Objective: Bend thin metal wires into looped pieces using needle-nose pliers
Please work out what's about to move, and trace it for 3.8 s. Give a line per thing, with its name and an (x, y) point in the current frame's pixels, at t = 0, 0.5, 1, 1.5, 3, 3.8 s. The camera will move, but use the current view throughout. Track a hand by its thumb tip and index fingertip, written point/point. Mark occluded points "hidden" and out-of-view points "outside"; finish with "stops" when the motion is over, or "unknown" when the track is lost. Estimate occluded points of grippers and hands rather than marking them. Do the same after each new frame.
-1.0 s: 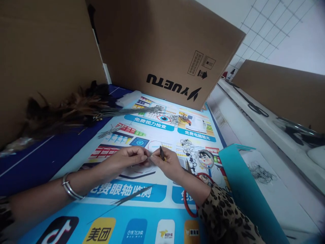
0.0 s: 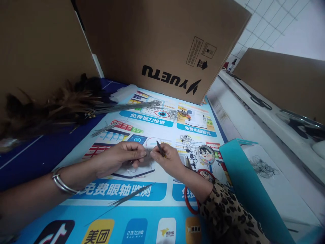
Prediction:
thin metal wire: (148, 154) (142, 149) (142, 148) (147, 149) (150, 156) (144, 146)
left hand: (146, 152)/(143, 158) (139, 138)/(138, 143) (138, 138)/(137, 143) (144, 147)/(142, 151) (149, 157)/(147, 164) (140, 141)/(137, 148)
right hand: (151, 152)/(154, 155) (143, 162)/(151, 149) (146, 159)/(150, 151) (152, 152)/(155, 156) (151, 156)/(156, 158) (150, 156)/(157, 150)

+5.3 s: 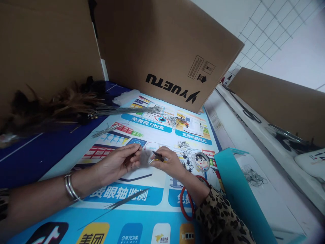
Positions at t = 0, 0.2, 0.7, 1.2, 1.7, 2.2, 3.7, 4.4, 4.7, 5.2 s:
needle-nose pliers: (160, 157) (161, 156) (163, 155) (163, 151) (162, 157) (160, 158) (161, 155) stops
thin metal wire: (145, 150) (145, 150) (146, 151) (149, 154) stops
left hand: (142, 146)/(138, 152) (142, 147)/(138, 153) (143, 148)/(140, 155) (147, 152)/(143, 160) (145, 150)/(145, 158) (147, 151)/(139, 162) (150, 149)/(150, 154) (148, 151)/(147, 152) (148, 151)/(146, 152) (150, 154)/(144, 154)
right hand: (148, 165)/(151, 160) (151, 161)/(152, 161) (153, 158)/(155, 160) (154, 155)/(157, 157) (153, 158)/(154, 162) (153, 160)/(153, 163) (153, 158)/(151, 157) (152, 158)/(152, 158) (152, 158)/(152, 159) (150, 156)/(151, 154)

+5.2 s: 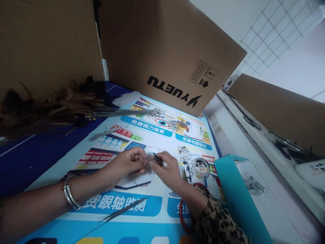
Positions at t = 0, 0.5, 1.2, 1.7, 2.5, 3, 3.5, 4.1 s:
left hand: (150, 161)/(144, 160) (155, 163)/(150, 163) (155, 165)/(148, 172) (153, 163)/(152, 169) (150, 155)/(147, 160) stops
right hand: (150, 163)/(151, 160) (154, 160)/(156, 162) (154, 161)/(156, 163) (152, 160)/(155, 164) (162, 164)/(165, 163) stops

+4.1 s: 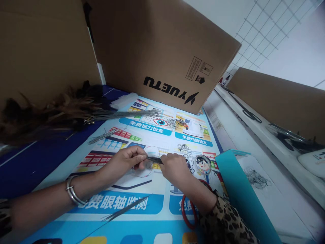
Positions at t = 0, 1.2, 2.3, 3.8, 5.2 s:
left hand: (148, 155)/(145, 159) (148, 156)/(145, 160) (147, 152)/(144, 156) (145, 152)/(147, 157) (141, 163)/(153, 162)

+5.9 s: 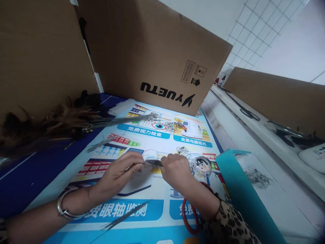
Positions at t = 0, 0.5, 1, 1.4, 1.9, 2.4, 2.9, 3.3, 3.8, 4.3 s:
needle-nose pliers: (158, 163) (159, 164) (158, 164) (157, 167) (156, 169) stops
left hand: (140, 165)/(144, 169) (141, 164)/(144, 168) (142, 159)/(143, 167) (141, 157)/(144, 161) (141, 155)/(143, 160) (142, 155)/(144, 159) (140, 155)/(141, 159) (140, 155)/(141, 160) (140, 157)/(143, 161) (142, 158)/(144, 162)
right hand: (163, 166)/(164, 166) (162, 166)/(164, 166) (163, 166)/(164, 166) (154, 171)/(159, 170) (152, 172)/(156, 177) (151, 172)/(156, 174) (151, 173)/(157, 178) (151, 176)/(161, 178) (151, 175)/(157, 180) (150, 174)/(156, 178)

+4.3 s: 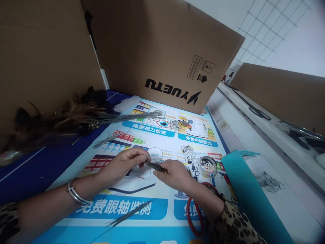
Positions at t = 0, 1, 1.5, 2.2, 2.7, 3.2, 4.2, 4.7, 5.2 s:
needle-nose pliers: (159, 168) (160, 167) (161, 166) (161, 166) (161, 165) (159, 166) (162, 165) (165, 163) (162, 161)
thin metal wire: (147, 162) (148, 161) (149, 160) (148, 160) (149, 160) (148, 160) (150, 156) (149, 155) (152, 163)
left hand: (147, 156)/(149, 160) (146, 155)/(148, 159) (146, 156)/(149, 159) (147, 157)/(149, 159) (147, 156)/(148, 159) (148, 156)/(148, 160) (148, 153)/(149, 155) (147, 154)/(145, 152) (154, 162)/(150, 162)
right hand: (155, 173)/(160, 177) (155, 173)/(160, 177) (157, 171)/(162, 176) (157, 170)/(162, 175) (157, 170)/(162, 171) (156, 169)/(161, 170) (156, 169)/(164, 176) (158, 168)/(163, 175) (154, 163)/(158, 166)

